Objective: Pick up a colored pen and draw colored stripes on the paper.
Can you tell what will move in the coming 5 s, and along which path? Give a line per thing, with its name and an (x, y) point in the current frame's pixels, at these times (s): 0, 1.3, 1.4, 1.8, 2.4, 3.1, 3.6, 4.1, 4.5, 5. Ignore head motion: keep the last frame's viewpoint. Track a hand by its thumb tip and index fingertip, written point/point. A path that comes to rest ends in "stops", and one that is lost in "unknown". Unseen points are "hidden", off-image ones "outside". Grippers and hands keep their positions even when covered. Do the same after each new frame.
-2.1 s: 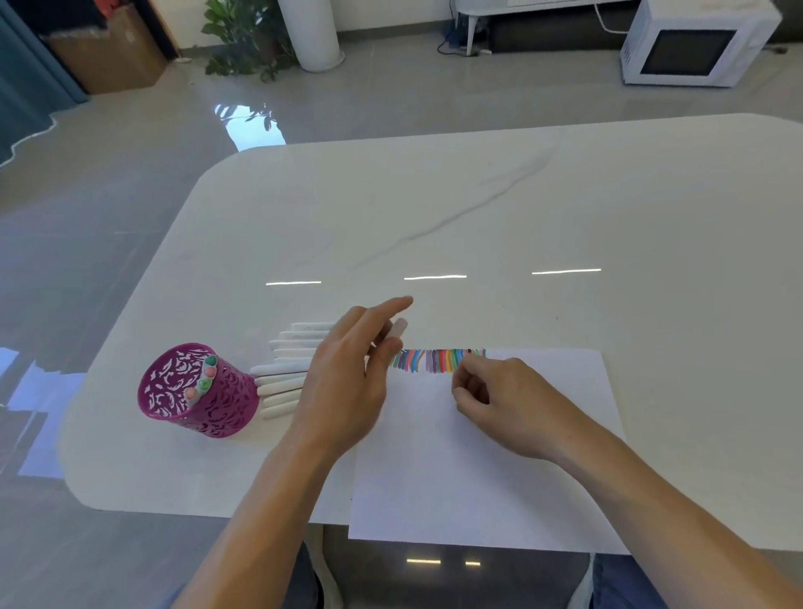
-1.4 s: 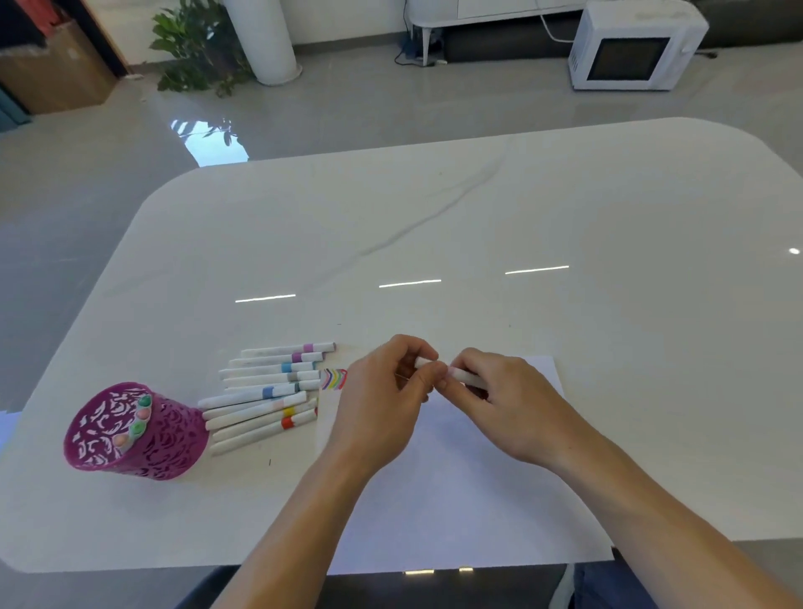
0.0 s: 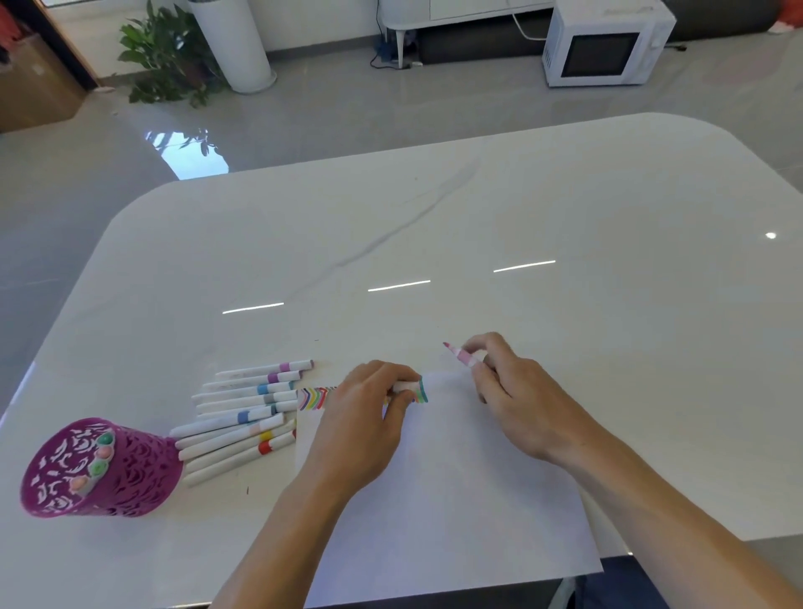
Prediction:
white marker with pink band: (474, 364) (467, 390) (467, 390) (467, 390) (471, 393) (487, 373) (475, 347) (442, 357) (434, 363) (398, 358)
white cap of pink marker: (405, 387) (414, 411) (414, 411) (414, 411) (414, 411) (407, 401) (385, 375) (386, 381) (376, 381) (348, 366)
left hand: (405, 390)/(419, 382) (406, 412)/(420, 409) (405, 411)/(419, 408) (406, 409)/(419, 408) (404, 410)/(421, 407) (407, 404)/(420, 394) (391, 382)/(391, 361) (390, 385)/(394, 371) (382, 383)/(387, 370) (355, 368)/(357, 359)
right hand: (473, 358)/(463, 363) (435, 380)/(456, 386) (435, 380)/(456, 386) (434, 386)/(459, 391) (437, 393)/(464, 393) (453, 369)/(467, 368) (460, 335)/(444, 350) (429, 353)/(423, 374) (425, 358)/(419, 371) (424, 358)/(419, 368)

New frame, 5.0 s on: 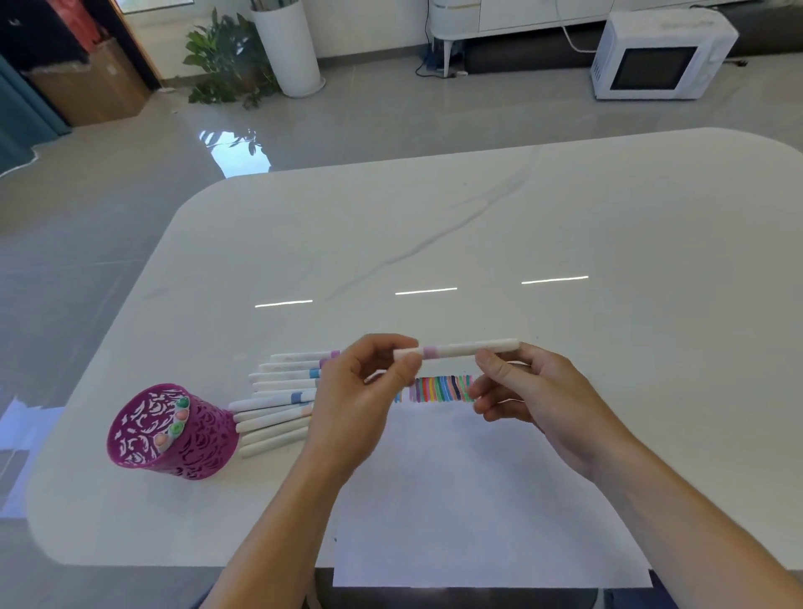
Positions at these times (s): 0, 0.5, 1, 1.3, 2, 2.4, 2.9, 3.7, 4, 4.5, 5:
white marker with pink band: (458, 349) (268, 368) (151, 362) (159, 398) (148, 448) stops
white marker with red band: (275, 442) (275, 442) (275, 442) (275, 442) (275, 442) (327, 428) (335, 386) (450, 378) (503, 392) (505, 403) (517, 364)
white cap of pink marker: (406, 354) (251, 331) (159, 351) hidden hidden hidden hidden hidden hidden hidden hidden
white cap of red marker: (331, 424) (331, 424) (331, 424) (331, 424) (331, 424) (333, 424) (341, 381) (429, 360) (465, 382) (474, 398) (447, 392)
left hand: (415, 356)/(417, 347) (253, 329)/(259, 300) (160, 356)/(160, 327) (175, 383)/(186, 364) (267, 385)/(266, 354) (318, 427)/(325, 417) (331, 387)/(336, 396) (439, 365)/(434, 348) (457, 377)/(473, 375) (441, 404)/(478, 403) (443, 391)/(456, 384)
right hand: (480, 352)/(472, 362) (478, 406)/(484, 412) (473, 404)/(481, 410) (473, 404)/(481, 410) (473, 402)/(480, 410) (479, 405)/(493, 416) (483, 408)/(495, 417) (449, 381)/(454, 394) (473, 384)/(493, 407) (480, 398)/(516, 418) (515, 362)/(518, 393)

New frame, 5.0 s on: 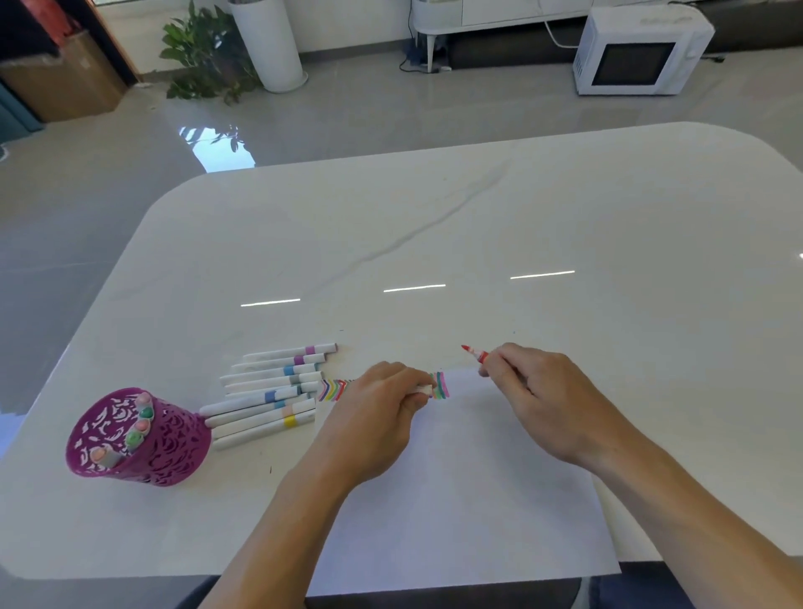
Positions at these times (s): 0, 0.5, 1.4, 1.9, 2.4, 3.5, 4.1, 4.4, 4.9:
white marker with red band: (491, 362) (472, 389) (492, 384) (490, 386) (490, 384) (501, 386) (500, 356) (493, 340) (477, 346)
white cap of red marker: (423, 390) (433, 411) (433, 413) (434, 414) (434, 413) (435, 414) (421, 392) (403, 368) (407, 371)
left hand: (419, 390)/(432, 382) (439, 412)/(450, 405) (438, 418)/(446, 409) (439, 417)/(448, 407) (435, 417)/(448, 408) (438, 415)/(449, 406) (431, 392)/(439, 382) (411, 369)/(419, 354) (414, 376)/(420, 363)
right hand: (489, 359)/(493, 390) (483, 379)/(458, 370) (468, 379)/(479, 379) (466, 381)/(479, 382) (465, 380)/(483, 383) (468, 386)/(492, 389) (472, 351)/(479, 352) (489, 329)/(472, 343) (476, 332)/(468, 352)

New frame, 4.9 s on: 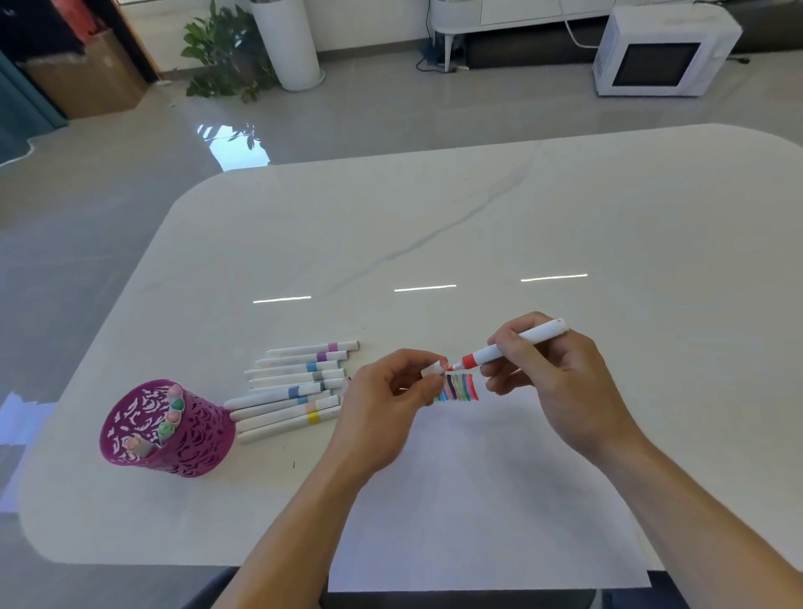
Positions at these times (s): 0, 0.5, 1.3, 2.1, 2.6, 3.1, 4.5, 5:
white marker with red band: (508, 345) (488, 352) (462, 345) (137, 329) (151, 378) (160, 402) (174, 405) (174, 405)
white marker with yellow band: (290, 423) (290, 423) (290, 423) (290, 423) (290, 423) (290, 423) (337, 385) (381, 404)
white cap of red marker: (433, 369) (435, 374) (413, 353) (141, 323) (155, 371) hidden hidden hidden
white cap of yellow marker: (329, 413) (329, 413) (329, 413) (329, 413) (329, 413) (329, 413) (346, 376) (370, 354)
left hand: (438, 374)/(444, 361) (439, 379)/(453, 367) (423, 355)/(426, 341) (135, 331)/(134, 298) (155, 376)/(163, 356) (172, 371)/(173, 362) (336, 386)/(344, 376) (370, 366)/(374, 337)
right hand: (505, 331)/(495, 352) (485, 341)/(477, 361) (481, 348)/(470, 359) (463, 436)/(465, 433) (461, 434)/(465, 432) (461, 427)/(464, 429) (449, 413)/(458, 426) (418, 411)/(437, 421)

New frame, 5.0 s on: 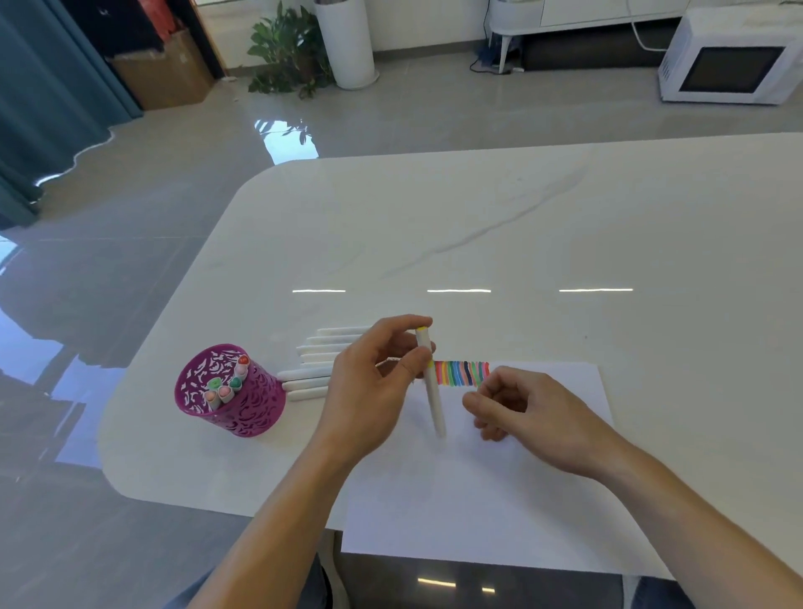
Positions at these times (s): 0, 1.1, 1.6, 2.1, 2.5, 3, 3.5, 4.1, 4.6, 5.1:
white marker with yellow band: (432, 384) (524, 393) (527, 395) (544, 374) (557, 363) (556, 378) (555, 381) (543, 380) (543, 382) (545, 387)
white cap of yellow marker: (423, 337) (491, 384) (493, 385) (481, 383) (480, 399) (484, 412) (485, 411) (487, 403) stops
left hand: (422, 348)/(429, 320) (477, 380)/(502, 392) (479, 382)/(504, 391) (471, 384)/(494, 383) (478, 401)/(492, 387) (483, 417)/(496, 403) (483, 414)/(498, 402) (483, 406)/(495, 399) stops
right hand: (464, 396)/(481, 410) (498, 384)/(532, 410) (496, 386)/(542, 413) (522, 368)/(572, 402) (550, 355)/(526, 331) (513, 368)/(521, 369) (530, 374)/(541, 377) (517, 371)/(532, 377) (518, 377)/(538, 385) (518, 383)/(547, 387)

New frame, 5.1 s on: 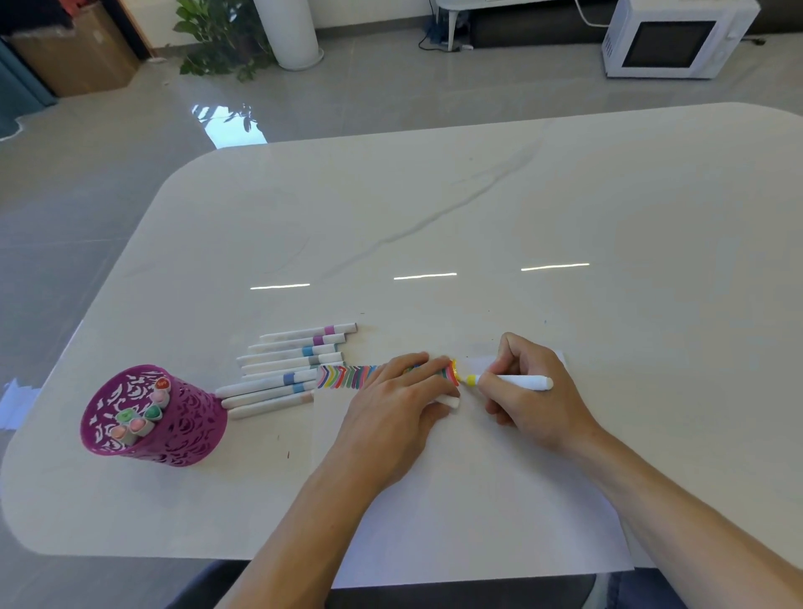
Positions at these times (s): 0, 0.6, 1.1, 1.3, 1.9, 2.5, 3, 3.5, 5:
white marker with yellow band: (506, 382) (523, 355) (526, 327) (501, 340) (496, 341) (472, 331) (313, 303) (120, 322) (145, 388)
white cap of yellow marker: (448, 401) (443, 381) (431, 349) (443, 360) (438, 361) (420, 339) (315, 297) (123, 317) (149, 369)
left hand: (444, 402)/(456, 392) (445, 382)/(456, 370) (430, 356)/(446, 344) (441, 364)/(459, 355) (435, 360)/(456, 368) (429, 342)/(435, 327) (318, 311)/(318, 282) (122, 328)/(117, 297) (283, 372)/(286, 347)
right hand: (478, 379)/(508, 382) (494, 349)/(502, 345) (516, 312)/(495, 331) (498, 326)/(477, 345) (490, 332)/(468, 344) (485, 332)/(461, 349) (469, 383)/(462, 388) (474, 386)/(462, 390) (478, 382)/(469, 391)

